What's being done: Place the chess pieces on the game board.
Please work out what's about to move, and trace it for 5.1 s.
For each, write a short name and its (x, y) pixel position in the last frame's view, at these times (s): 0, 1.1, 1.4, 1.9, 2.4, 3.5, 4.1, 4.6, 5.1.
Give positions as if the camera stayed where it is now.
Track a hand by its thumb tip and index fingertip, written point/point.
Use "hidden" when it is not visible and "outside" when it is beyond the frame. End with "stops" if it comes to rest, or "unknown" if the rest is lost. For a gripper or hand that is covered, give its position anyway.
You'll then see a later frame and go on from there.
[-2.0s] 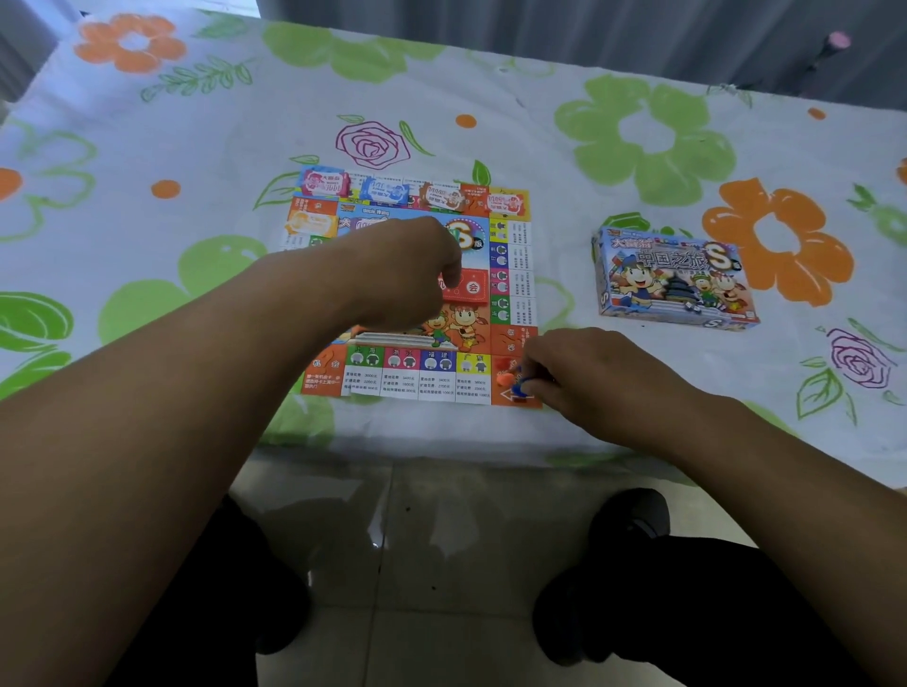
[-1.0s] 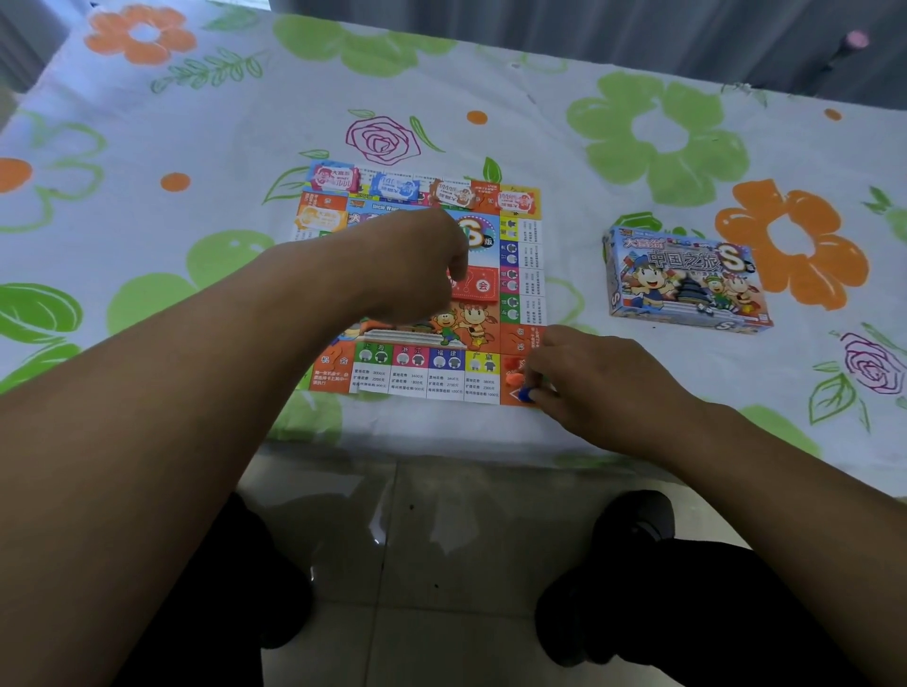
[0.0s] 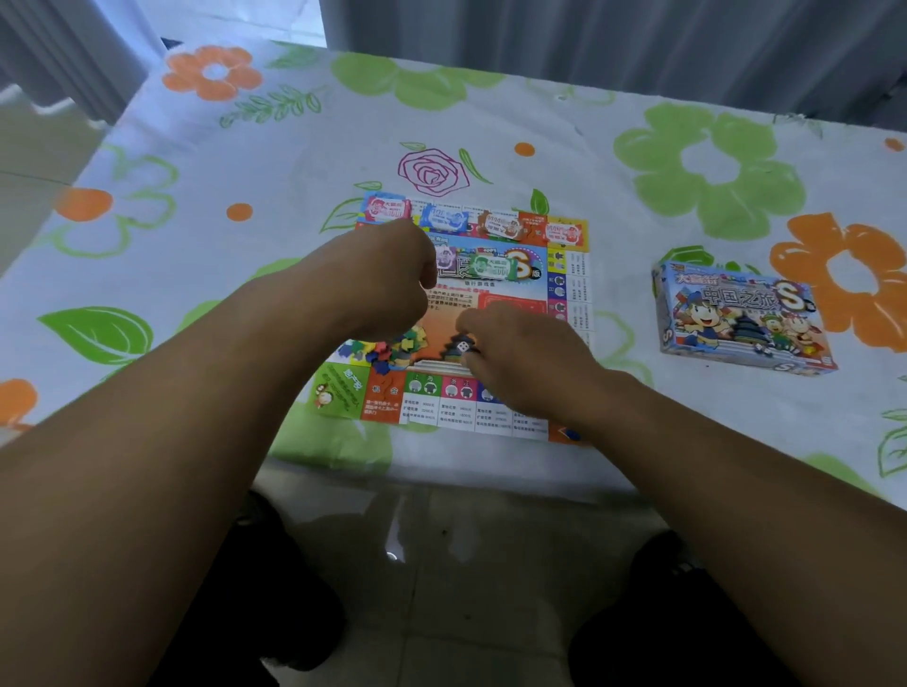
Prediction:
small white die: (465, 346) hidden hidden hidden (555, 264) hidden hidden hidden hidden
left hand: (408, 296)/(434, 280) (466, 295)/(474, 283) (471, 298)/(481, 286) (472, 304)/(480, 288) (481, 299)/(482, 283) (372, 360)/(367, 305) (377, 352)/(377, 298) (372, 368)/(369, 321) (378, 346)/(379, 333)
right hand: (459, 347)/(461, 331) (555, 263)/(552, 260) (561, 265)/(557, 260) (558, 265)/(557, 261) (543, 261)/(546, 260) (420, 347)/(412, 316) (418, 347)/(392, 317) (406, 353)/(385, 323) (399, 359)/(383, 335)

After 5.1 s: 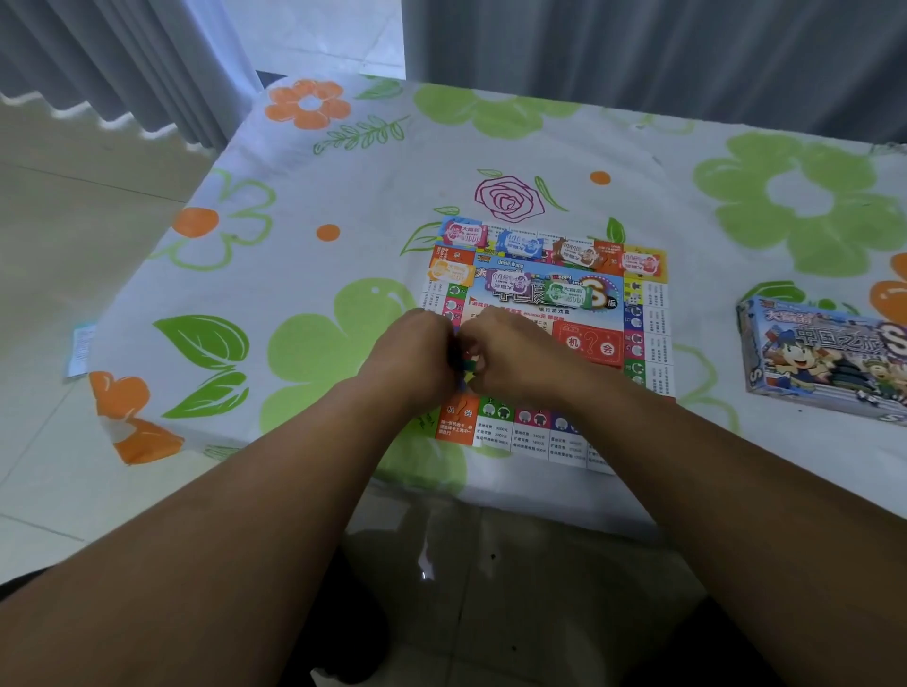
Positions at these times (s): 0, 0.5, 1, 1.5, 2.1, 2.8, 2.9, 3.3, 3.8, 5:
bunch of small colorful plastic tokens: (466, 368) (465, 363) (465, 362) (470, 355) (458, 349) (442, 347) (444, 351) (412, 349) (416, 356) (427, 364)
left hand: (455, 368)/(455, 354) (455, 368)/(455, 362) (455, 360)/(461, 353) (470, 365)/(472, 356) (455, 325)/(465, 327) (446, 325)/(474, 313) (445, 325)/(473, 313) (420, 303)/(421, 312) (425, 316)/(430, 328) (440, 323)/(449, 341)
right hand: (475, 382)/(459, 357) (467, 377)/(464, 356) (464, 373)/(468, 356) (472, 368)/(473, 352) (476, 362)/(473, 347) (456, 324)/(435, 327) (459, 319)/(433, 322) (475, 338)/(474, 324) (430, 376)/(467, 344) (474, 382)/(465, 369)

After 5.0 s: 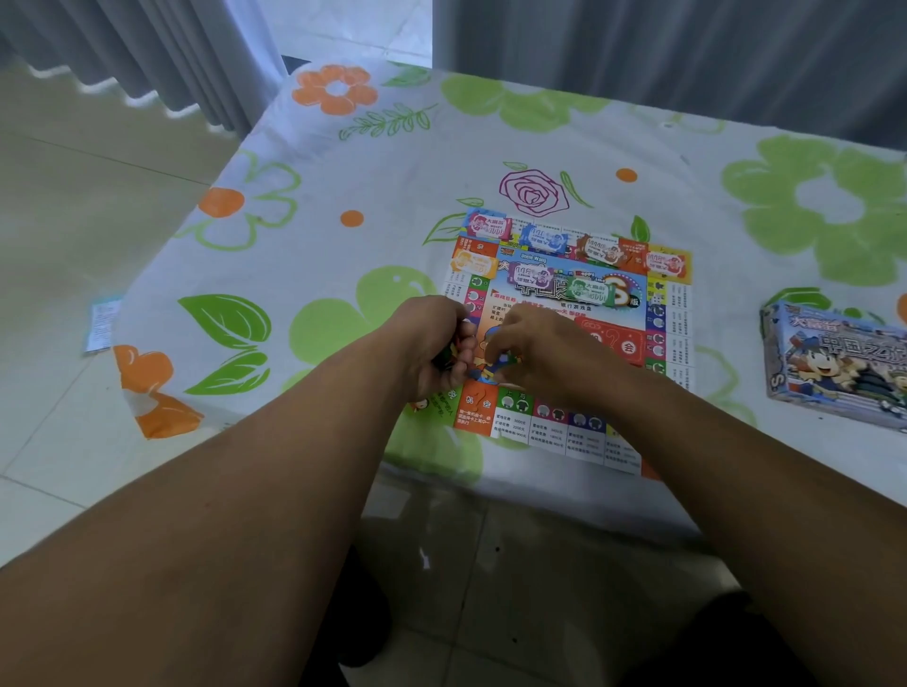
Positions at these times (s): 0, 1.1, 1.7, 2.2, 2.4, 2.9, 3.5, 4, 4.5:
bunch of small colorful plastic tokens: (448, 353) (451, 356) (467, 355) hidden hidden hidden hidden hidden hidden
left hand: (462, 313)/(472, 331) (462, 320)/(480, 341) (482, 321)/(508, 326) (474, 316)/(475, 327) (472, 326)/(477, 340) (468, 344)/(468, 357) (465, 348)/(467, 357) (468, 343)/(467, 355) (472, 339)/(469, 353)
right hand: (493, 374)/(484, 360) (505, 360)/(504, 352) (479, 327)/(476, 324) (544, 355)/(527, 342) (523, 370)/(506, 350) (496, 357)/(497, 346) (483, 361)/(484, 351) (494, 361)/(502, 353) (502, 357)/(508, 351)

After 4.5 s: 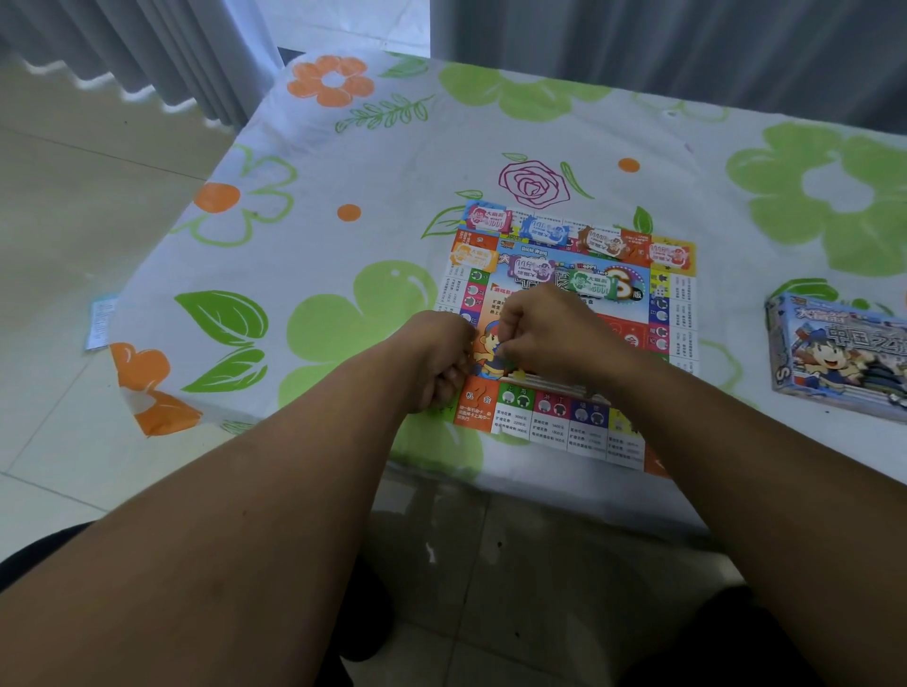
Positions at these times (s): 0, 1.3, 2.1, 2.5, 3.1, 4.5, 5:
left hand: (471, 334)/(467, 348) (460, 321)/(476, 331) (470, 311)/(475, 322) (457, 320)/(481, 327) (482, 288)/(476, 321) (489, 329)/(501, 323) (493, 339)/(511, 324)
right hand: (501, 352)/(507, 346) (509, 378)/(517, 371) (513, 371)/(515, 363) (522, 403)/(525, 396) (524, 391)/(529, 388) (534, 333)/(528, 333) (544, 339)/(540, 345)

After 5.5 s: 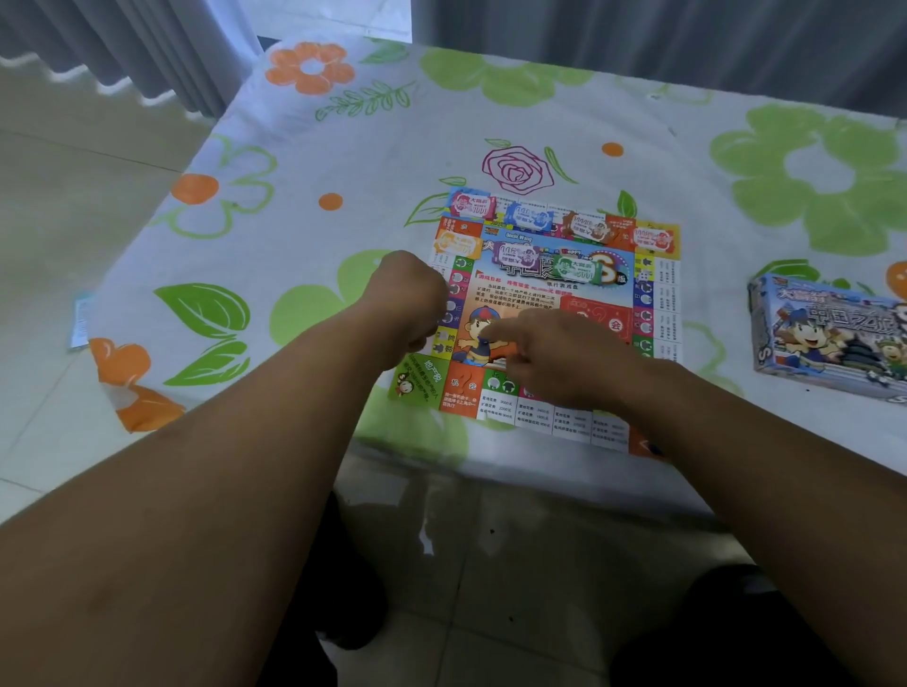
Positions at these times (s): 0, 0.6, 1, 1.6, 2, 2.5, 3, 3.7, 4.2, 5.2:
bunch of small colorful plastic tokens: hidden (425, 304) (452, 311) (463, 324) (436, 320) (419, 323) (463, 323) (470, 326) (435, 319) (424, 327)
small yellow token: hidden hidden hidden hidden hidden hidden (479, 302) (494, 283) (522, 313) hidden
left hand: (436, 288)/(445, 296) (432, 243)/(445, 277) (464, 279)/(488, 285) (473, 294)/(505, 296) (438, 297)/(473, 289) (423, 303)/(459, 298) (471, 295)/(500, 293) (476, 308)/(502, 307) (440, 313)/(464, 295) (431, 313)/(448, 304)
right hand: (501, 352)/(476, 327) (500, 348)/(476, 322) (506, 287)/(502, 293) (506, 309)/(494, 312) (506, 299)/(504, 306) (502, 289)/(489, 288) (489, 310)/(467, 297) (502, 276)/(499, 286) (528, 301)/(526, 317) (487, 339)/(484, 342)

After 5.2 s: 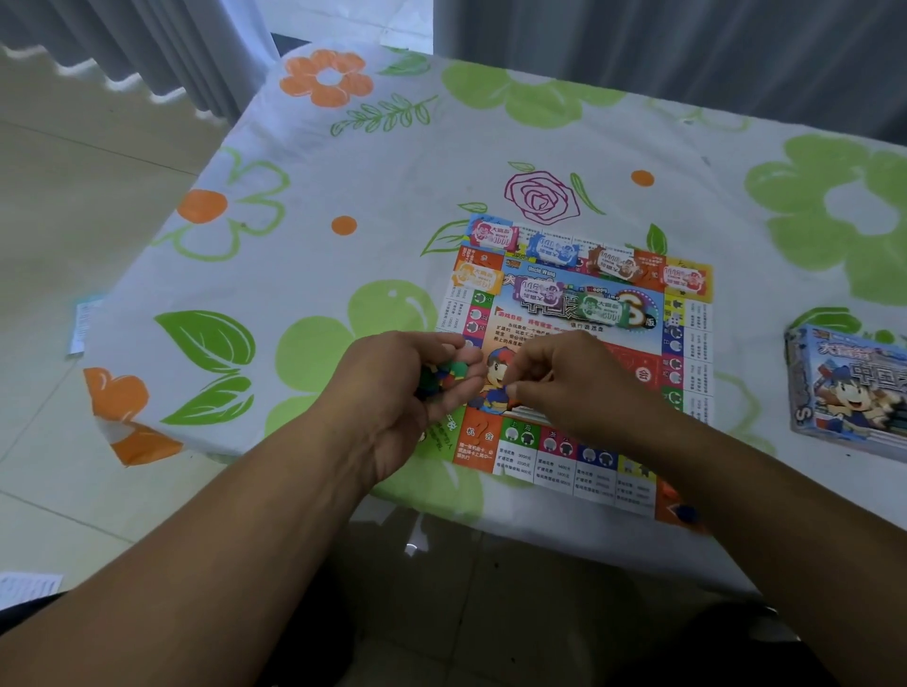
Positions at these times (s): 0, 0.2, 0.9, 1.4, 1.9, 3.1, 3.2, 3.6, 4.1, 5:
bunch of small colorful plastic tokens: (442, 377) (445, 380) (480, 386) (488, 398) (493, 406) (460, 365) (461, 365) (484, 374) stops
small green token: hidden hidden (522, 372) hidden hidden (547, 401) stops
left hand: (450, 363)/(469, 351) (456, 377)/(470, 354) (505, 384)/(521, 361) (524, 392)/(528, 372) (535, 400)/(537, 377) (474, 339)/(488, 336) (473, 339)/(489, 337) (485, 346)/(511, 349) (494, 354)/(525, 359) (487, 357)/(517, 354)
right hand: (507, 387)/(505, 391) (511, 389)/(497, 384) (513, 384)/(503, 362) (531, 394)/(527, 372) (542, 393)/(536, 386) (543, 391)/(538, 395) (550, 382)/(541, 386) (528, 348)/(524, 340) (520, 374)/(511, 359) (521, 350)/(514, 349)

